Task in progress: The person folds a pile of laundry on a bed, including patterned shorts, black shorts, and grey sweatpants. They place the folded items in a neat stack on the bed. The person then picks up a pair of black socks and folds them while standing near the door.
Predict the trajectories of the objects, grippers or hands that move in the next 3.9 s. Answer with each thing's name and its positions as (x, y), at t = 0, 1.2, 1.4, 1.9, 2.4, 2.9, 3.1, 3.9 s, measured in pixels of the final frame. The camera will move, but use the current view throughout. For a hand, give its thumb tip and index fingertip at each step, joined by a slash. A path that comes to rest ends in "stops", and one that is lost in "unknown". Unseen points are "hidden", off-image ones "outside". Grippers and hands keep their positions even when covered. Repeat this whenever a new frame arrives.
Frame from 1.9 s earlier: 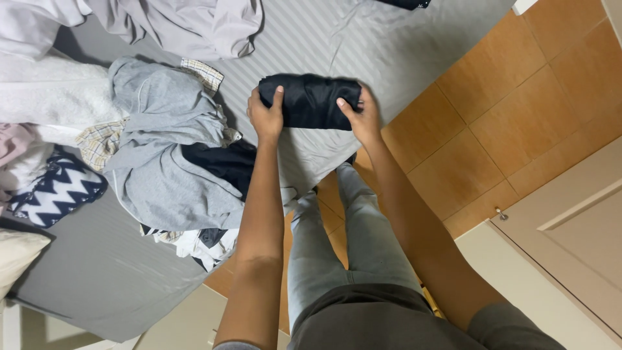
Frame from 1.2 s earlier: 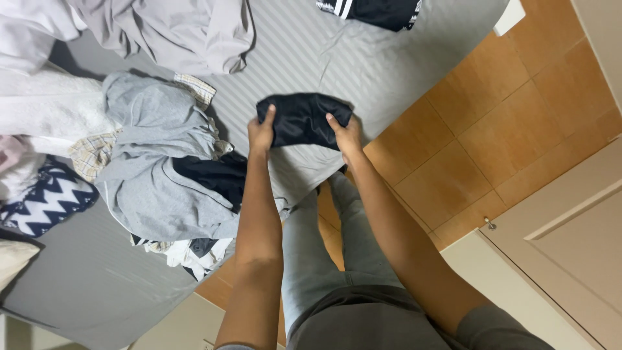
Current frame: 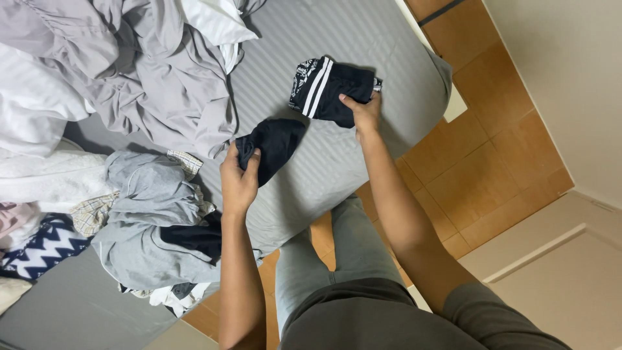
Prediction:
plain black shorts: (272, 146) (380, 89) (406, 86) (374, 74) (341, 60) hidden hidden hidden
black shorts with white stripes and logo: (335, 92) (492, 86) (507, 77) (517, 72) (407, 80) (368, 75) (374, 68) (360, 89)
left hand: (256, 150)/(252, 151) (349, 69)/(342, 75) (393, 73)/(384, 69) (340, 58)/(335, 64) (336, 73)/(354, 74) (335, 68)/(329, 66) (355, 69)/(328, 44) (346, 119)/(322, 82)
right hand: (342, 96)/(360, 88) (473, 110)/(484, 96) (487, 104)/(499, 85) (503, 96)/(519, 81) (415, 96)/(423, 71) (384, 89)/(398, 78) (381, 81)/(405, 56) (370, 110)/(392, 77)

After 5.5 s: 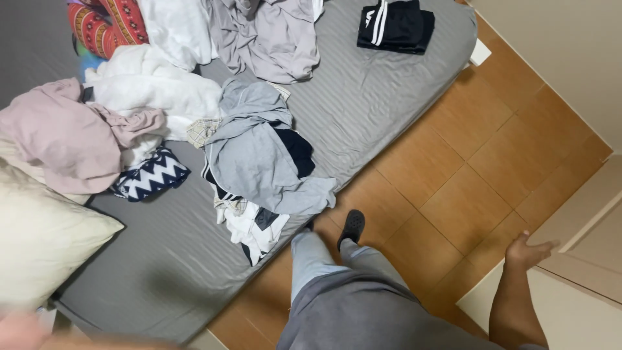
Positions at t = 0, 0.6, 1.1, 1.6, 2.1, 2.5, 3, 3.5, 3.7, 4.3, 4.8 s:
grey sweatpants: (255, 151) (255, 146) (345, 152) (413, 264) (445, 318) (467, 307) (438, 312) (451, 314) (475, 321) (518, 315) (492, 272)
right hand: (524, 229)/(562, 241) (376, 209)/(395, 191) (359, 170)/(389, 145) (481, 314)/(479, 313) outside outside outside outside outside outside outside

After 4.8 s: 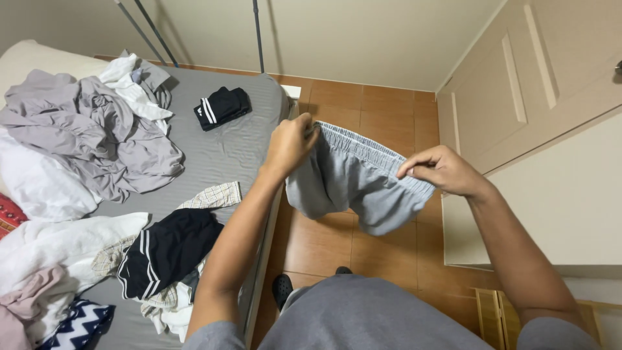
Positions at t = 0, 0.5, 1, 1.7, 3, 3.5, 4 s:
grey sweatpants: (358, 177) (334, 175) (335, 192) (324, 196) (310, 202) (238, 135) (119, 66)
left hand: (318, 129)/(305, 131) (327, 115)/(312, 117) (345, 145)/(331, 146) (323, 168)/(327, 153) (266, 184)/(266, 160) (115, 31)/(104, 36) (21, 122)/outside
right hand: (411, 174)/(397, 169) (377, 188)/(366, 181) (342, 167)/(340, 154) (350, 190)/(369, 177) (333, 184)/(332, 175) (217, 46)/(218, 38) unknown

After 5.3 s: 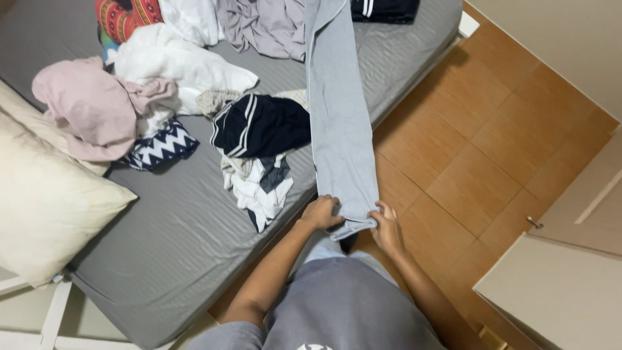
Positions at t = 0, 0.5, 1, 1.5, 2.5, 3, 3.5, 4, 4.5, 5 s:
grey sweatpants: (341, 122) (351, 116) (353, 113) (341, 108) (328, 160) (318, 155) (323, 125) (329, 116) (328, 116) (318, 134)
navy garment with white-striped hem: (260, 125) (260, 125) (260, 125) (255, 142) (211, 154) stops
cream plaid shorts: (222, 100) (222, 100) (222, 100) (250, 104) (224, 120) stops
left hand: (342, 219)/(336, 204) (365, 69)/(358, 57) (328, 33)/(317, 16) (294, 133)/(296, 128) (317, 234)/(309, 229) (310, 238)/(307, 213) (313, 164)/(311, 166) (317, 148)/(311, 149) (317, 165)/(301, 164) (293, 180)/(291, 183)
right hand: (373, 227)/(367, 216) (375, 249)/(374, 241) (382, 280)/(382, 268) (384, 217)/(383, 208) (356, 240)/(350, 231) (346, 227)/(342, 219) (347, 168)/(348, 165) (346, 144)/(353, 139) (343, 149)/(353, 144) (336, 179)/(338, 179)

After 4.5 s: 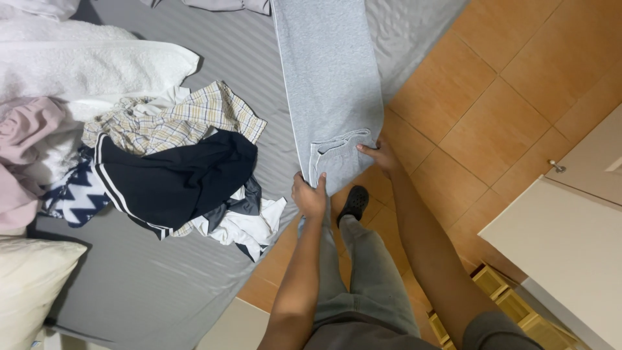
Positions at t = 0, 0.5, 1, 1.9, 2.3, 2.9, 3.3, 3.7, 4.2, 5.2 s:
grey sweatpants: (330, 92) (320, 126) (319, 122) (328, 76) (313, 103) (299, 93) (291, 39) (288, 43) (286, 57) (301, 113)
left hand: (324, 175)/(302, 173) (296, 202)/(292, 198) (285, 191)/(279, 192) (310, 117)/(307, 116) (294, 156)/(289, 157) (251, 137)/(242, 134) (263, 71)/(236, 66) (262, 66)/(245, 63) (247, 87)/(244, 88) (265, 134)/(261, 137)
right hand: (358, 147)/(368, 128) (354, 197)/(353, 185) (362, 183)/(374, 175) (357, 114)/(364, 108) (343, 155)/(348, 154) (358, 125)/(356, 121) (332, 71)/(351, 58) (317, 63)/(333, 46) (310, 68)/(324, 56) (337, 120)/(347, 116)

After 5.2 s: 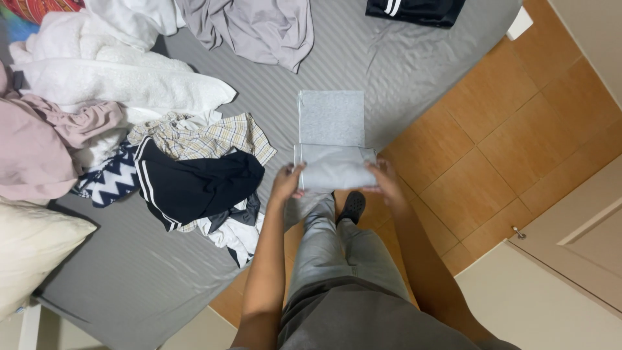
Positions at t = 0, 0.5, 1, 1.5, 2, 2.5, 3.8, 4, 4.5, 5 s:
black shorts with white stripes and logo: (415, 11) (415, 11) (415, 11) (415, 11) (415, 11) outside (442, 38) (451, 11) (447, 3) (447, 3)
grey sweatpants: (333, 151) (347, 110) (355, 124) (408, 100) (431, 62) (431, 62) (439, 69) (449, 46) (431, 45) (431, 45)
left hand: (302, 165)/(295, 166) (325, 105)/(299, 106) (338, 111)/(323, 113) (394, 72)/(381, 68) (410, 29)/(378, 12) outside outside outside (423, 32)/(399, 26) (365, 163)/(348, 154)
right hand: (368, 163)/(375, 160) (381, 110)/(396, 106) (375, 126)/(378, 116) (434, 101)/(435, 95) (485, 14)/(499, 15) outside (496, 11)/outside outside (510, 25)/(521, 27) (452, 121)/(455, 119)

